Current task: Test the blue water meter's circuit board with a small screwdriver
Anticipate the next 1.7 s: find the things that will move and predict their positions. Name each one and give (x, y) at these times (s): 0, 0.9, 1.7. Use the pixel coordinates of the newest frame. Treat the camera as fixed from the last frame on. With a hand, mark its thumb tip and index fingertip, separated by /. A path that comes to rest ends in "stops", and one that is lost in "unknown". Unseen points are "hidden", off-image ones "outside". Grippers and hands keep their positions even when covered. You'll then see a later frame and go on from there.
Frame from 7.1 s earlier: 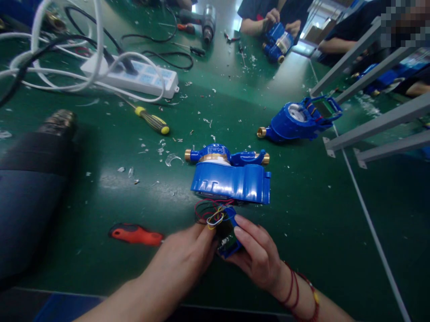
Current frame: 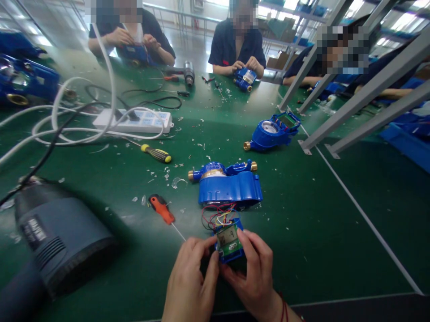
circuit board module in blue case: (230, 241) (231, 230) (235, 239)
left hand: (217, 256)/(217, 241) (223, 257)/(222, 268) (215, 256)/(218, 244)
right hand: (225, 259)/(240, 232) (227, 250)/(242, 224) (227, 256)/(250, 225)

